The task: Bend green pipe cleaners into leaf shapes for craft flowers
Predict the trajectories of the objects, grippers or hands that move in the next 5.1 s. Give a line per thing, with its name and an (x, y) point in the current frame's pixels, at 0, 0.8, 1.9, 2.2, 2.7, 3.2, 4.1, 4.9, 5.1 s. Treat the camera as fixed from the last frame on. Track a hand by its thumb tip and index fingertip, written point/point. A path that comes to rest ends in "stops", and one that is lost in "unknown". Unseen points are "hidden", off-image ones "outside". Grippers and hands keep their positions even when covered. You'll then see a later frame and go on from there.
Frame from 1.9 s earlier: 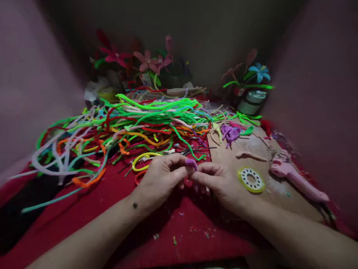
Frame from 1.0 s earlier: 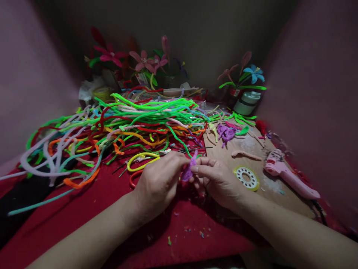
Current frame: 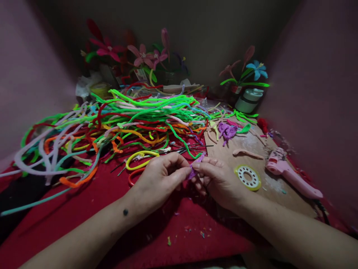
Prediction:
purple pipe cleaner petal: (194, 167) (196, 166) (191, 164) (191, 160) (195, 155) (194, 157) (192, 155) (190, 157) (190, 160)
scissors with yellow and red handles: (144, 160) (144, 160) (146, 163) (157, 163) (161, 165) (161, 166) (162, 168) (150, 158) (157, 165)
left hand: (192, 168)/(193, 176) (189, 170)/(190, 173) (141, 165)/(145, 159) (147, 169)/(160, 156) (144, 171)/(159, 157) (144, 169)/(158, 158) (148, 175)/(160, 162) (141, 165)/(153, 154) (152, 170)/(158, 158)
right hand: (193, 164)/(194, 173) (193, 164)/(193, 170) (199, 156)/(200, 159) (200, 154)/(199, 159) (202, 153)/(202, 153) (200, 155)/(203, 155) (200, 154)/(202, 154) (200, 154)/(202, 156) (200, 155)/(198, 157)

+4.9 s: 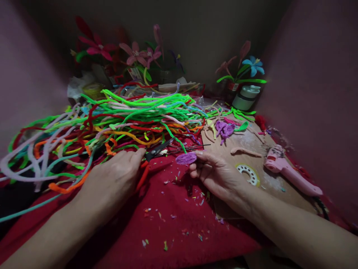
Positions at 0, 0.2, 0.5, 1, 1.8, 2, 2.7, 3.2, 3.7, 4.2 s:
purple pipe cleaner petal: (186, 158) (186, 161) (182, 174) (174, 175) (180, 176) (175, 170) (176, 155) (184, 163) (193, 161) (201, 159)
scissors with yellow and red handles: (144, 161) (152, 167) (130, 168) stops
left hand: (136, 167)/(148, 156) (147, 173)/(154, 160) (164, 177)/(176, 157) (169, 175)/(174, 180) (178, 174)/(181, 173) (176, 158)/(177, 164) (188, 158)/(181, 171) (192, 174)/(187, 186) (193, 180)/(188, 192) (190, 176)/(188, 186)
right hand: (196, 154)/(199, 157) (196, 155)/(195, 158) (189, 164)/(190, 167) (177, 190)/(173, 189) (176, 182)/(180, 193) (176, 184)/(177, 191) (182, 174)/(182, 181) (185, 169)/(184, 162) (187, 168)/(187, 168) (193, 161)/(192, 160)

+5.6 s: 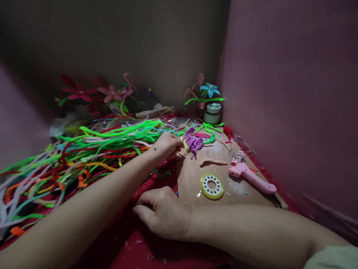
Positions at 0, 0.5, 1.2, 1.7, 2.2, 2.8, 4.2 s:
left hand: (186, 144)/(183, 148) (193, 143)/(186, 150) (188, 148)/(187, 151) (192, 142)/(187, 141) (188, 130)/(188, 139) (182, 156)/(182, 163) unknown
right hand: (136, 208)/(132, 215) (135, 216)/(134, 220) stops

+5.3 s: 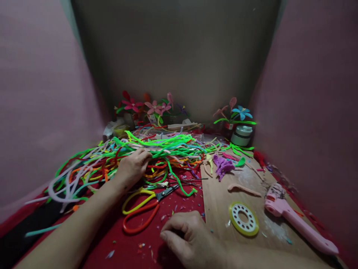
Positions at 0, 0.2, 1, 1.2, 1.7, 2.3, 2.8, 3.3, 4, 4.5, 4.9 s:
green looped pipe cleaner leaf: hidden hidden hidden hidden hidden hidden hidden (232, 149) (238, 144) (225, 136) (210, 140)
left hand: (149, 158)/(151, 158) (149, 159)/(151, 160) (149, 156)/(147, 149) (146, 155)/(145, 151) (142, 151)/(141, 148) (144, 152)/(142, 148) (148, 156)/(148, 150) (147, 157)/(149, 152) stops
right hand: (163, 235)/(158, 243) (163, 235)/(158, 243) (161, 236)/(157, 239) (161, 236)/(156, 239) (162, 236)/(157, 239) (162, 235)/(158, 238) (228, 147)/(224, 148) unknown

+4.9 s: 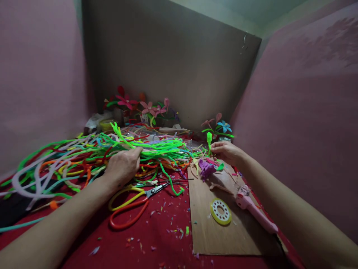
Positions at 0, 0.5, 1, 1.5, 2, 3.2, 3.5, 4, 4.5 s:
green looped pipe cleaner leaf: (209, 143) (161, 164) (168, 167) (159, 174) (164, 173) (171, 197) (176, 187) (179, 188) (179, 189)
bunch of green pipe cleaners: (150, 149) (148, 148) (148, 148) (148, 148) (148, 148) (148, 148) (148, 148) (157, 147) (157, 146)
left hand: (139, 156)/(142, 149) (169, 165)/(168, 167) (164, 200)/(161, 203) (170, 172)/(166, 179) (172, 176)/(167, 183) (177, 195)/(166, 199) (159, 161)/(159, 162) (151, 152)/(151, 152) (151, 151)/(155, 145)
right hand: (210, 151)/(212, 150) (175, 172)/(173, 176) (176, 177)/(177, 176) (167, 182)/(167, 183) (168, 186)/(167, 192) (173, 180)/(170, 183) (176, 176)/(173, 180) stops

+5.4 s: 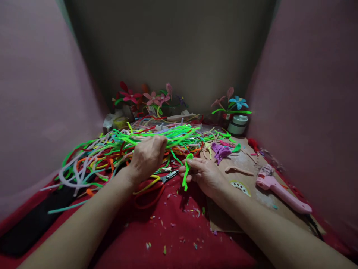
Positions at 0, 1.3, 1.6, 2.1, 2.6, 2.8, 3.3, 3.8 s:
long green pipe cleaner: (165, 135) (188, 158) (185, 158) (162, 128) (161, 118) (160, 116) (166, 147) (159, 121)
left hand: (166, 146)/(166, 147) (186, 168)/(186, 165) (181, 167)/(183, 163) (156, 132)/(159, 129) (154, 127)/(156, 123) (141, 122)/(147, 110) (152, 144)/(153, 136) (139, 125)/(141, 124)
right hand: (187, 161)/(185, 163) (191, 157)/(191, 156) (192, 155)/(192, 156) (191, 158)/(188, 156) (189, 160)/(186, 158) (188, 161)/(185, 158) stops

